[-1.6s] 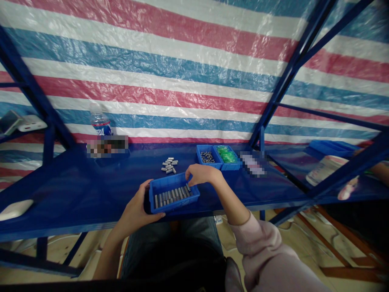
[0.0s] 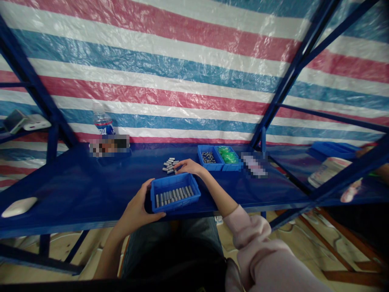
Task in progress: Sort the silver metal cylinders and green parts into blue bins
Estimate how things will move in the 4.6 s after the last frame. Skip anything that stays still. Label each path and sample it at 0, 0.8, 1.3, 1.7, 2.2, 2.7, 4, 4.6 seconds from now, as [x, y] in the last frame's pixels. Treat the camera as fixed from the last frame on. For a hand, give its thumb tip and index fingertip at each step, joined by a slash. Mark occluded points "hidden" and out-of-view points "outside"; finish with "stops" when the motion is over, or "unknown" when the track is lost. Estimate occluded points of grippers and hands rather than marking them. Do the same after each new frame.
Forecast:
silver metal cylinder: hidden [175, 170] [174, 171] [175, 163] [163, 187] [159, 193] stops
right hand: [176, 174]/[173, 169] [175, 175]/[177, 171] [174, 176]/[175, 171] [176, 170]/[177, 168] [164, 189]/[164, 187] [166, 188]/[162, 190] [174, 176]/[173, 172] [173, 175]/[172, 172]

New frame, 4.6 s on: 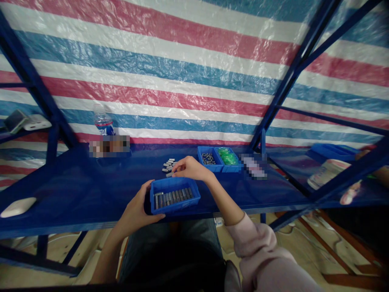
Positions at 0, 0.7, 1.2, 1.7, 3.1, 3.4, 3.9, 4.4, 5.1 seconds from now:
silver metal cylinder: [170, 174] [166, 191] [161, 190] stops
silver metal cylinder: hidden hidden hidden [174, 163] [168, 193] stops
right hand: [173, 176]/[171, 173] [169, 187]/[170, 190] [168, 192]/[166, 196] [178, 164]/[171, 155] [167, 197]/[169, 191] [165, 189]/[172, 189] [167, 180]/[171, 186] [173, 171]/[167, 173] [175, 175]/[175, 174]

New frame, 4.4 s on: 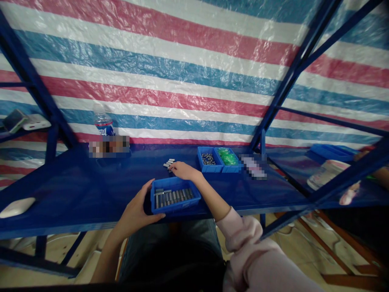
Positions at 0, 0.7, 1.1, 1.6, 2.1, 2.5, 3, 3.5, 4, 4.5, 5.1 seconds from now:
silver metal cylinder: [171, 169] [172, 172] [171, 185] [167, 188] stops
silver metal cylinder: hidden hidden hidden [169, 167] [169, 168] [170, 170] [173, 169] [175, 188] stops
right hand: [173, 171]/[167, 173] [175, 175]/[175, 174] [175, 183]/[173, 184] [175, 189]/[167, 186] [171, 163]/[167, 164] [173, 173]/[167, 170] [176, 170]/[177, 170] [179, 185]/[179, 185] [176, 185]/[178, 183] [168, 167]/[175, 171] [176, 169]/[177, 166]

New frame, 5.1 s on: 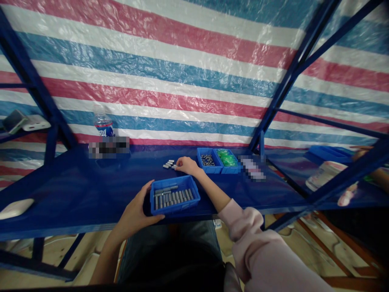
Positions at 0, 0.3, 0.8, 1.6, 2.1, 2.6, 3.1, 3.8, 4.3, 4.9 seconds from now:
silver metal cylinder: [175, 165] [177, 167] [182, 173] [182, 175] [182, 187] [182, 186] hidden hidden [181, 185] [181, 185]
silver metal cylinder: [174, 167] [175, 168] [179, 174] stops
right hand: [176, 170]/[176, 167] [177, 171]/[179, 169] [184, 177]/[184, 175] [188, 176]/[185, 176] [186, 185]/[182, 183] [185, 185]/[182, 184] [182, 185]/[182, 183] [178, 185]/[181, 184] [178, 174]/[178, 169] [182, 177]/[182, 174]

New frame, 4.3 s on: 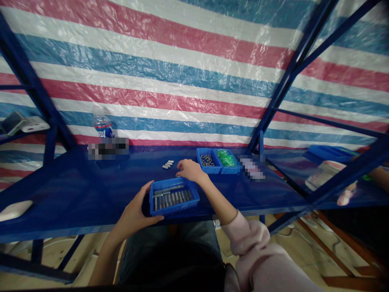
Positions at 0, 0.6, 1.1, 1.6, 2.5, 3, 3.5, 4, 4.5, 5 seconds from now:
silver metal cylinder: [177, 175] [178, 175] [174, 189] stops
silver metal cylinder: [165, 167] [165, 167] [165, 167] [165, 167] [165, 167] [165, 168] [164, 171] [167, 176] [176, 175] [182, 170]
right hand: [178, 174]/[177, 170] [181, 178]/[181, 175] [180, 187]/[178, 188] [180, 188]/[176, 189] [170, 171]/[163, 167] [169, 173]/[162, 173] [167, 175]/[160, 171] [165, 181]/[168, 176] [177, 179]/[175, 177] [187, 172]/[185, 172]

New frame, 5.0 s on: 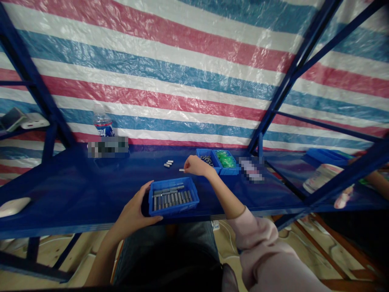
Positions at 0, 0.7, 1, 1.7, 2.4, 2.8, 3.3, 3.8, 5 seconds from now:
silver metal cylinder: [182, 170] [181, 190] [180, 189] [180, 188] hidden hidden hidden hidden hidden
silver metal cylinder: [167, 165] [167, 165] [167, 165] [167, 165] [179, 160] [178, 159] [181, 165] [180, 174] hidden
left hand: [159, 214]/[153, 182] [159, 214]/[152, 182] [158, 214]/[152, 182] [159, 214]/[152, 182] [159, 214]/[152, 182] [162, 206]/[148, 180] stops
right hand: [186, 172]/[184, 172] [184, 184]/[180, 184] [184, 187]/[180, 188] [168, 170]/[163, 163] [177, 162]/[178, 162] [178, 160]/[178, 161] [180, 168]/[178, 168] [179, 175]/[180, 171] [178, 164]/[173, 165]

